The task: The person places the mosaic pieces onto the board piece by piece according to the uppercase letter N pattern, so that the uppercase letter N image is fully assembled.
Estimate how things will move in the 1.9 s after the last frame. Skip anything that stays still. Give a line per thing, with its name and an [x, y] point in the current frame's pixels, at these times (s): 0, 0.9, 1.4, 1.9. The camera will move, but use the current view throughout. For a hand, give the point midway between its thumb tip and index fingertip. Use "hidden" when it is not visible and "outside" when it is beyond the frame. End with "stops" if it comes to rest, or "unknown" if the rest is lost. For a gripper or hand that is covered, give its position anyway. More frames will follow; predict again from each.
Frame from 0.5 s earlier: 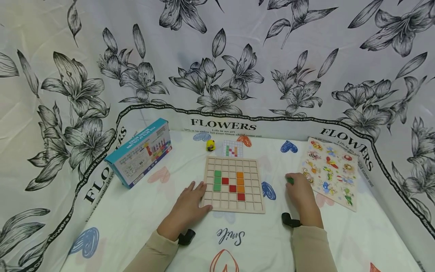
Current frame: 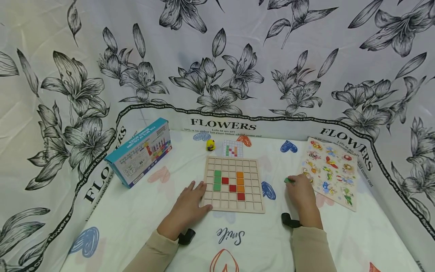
green mosaic tile: [289, 181] [222, 189] [215, 192] [215, 194]
right hand: [284, 182] [219, 187] [211, 191] [212, 194]

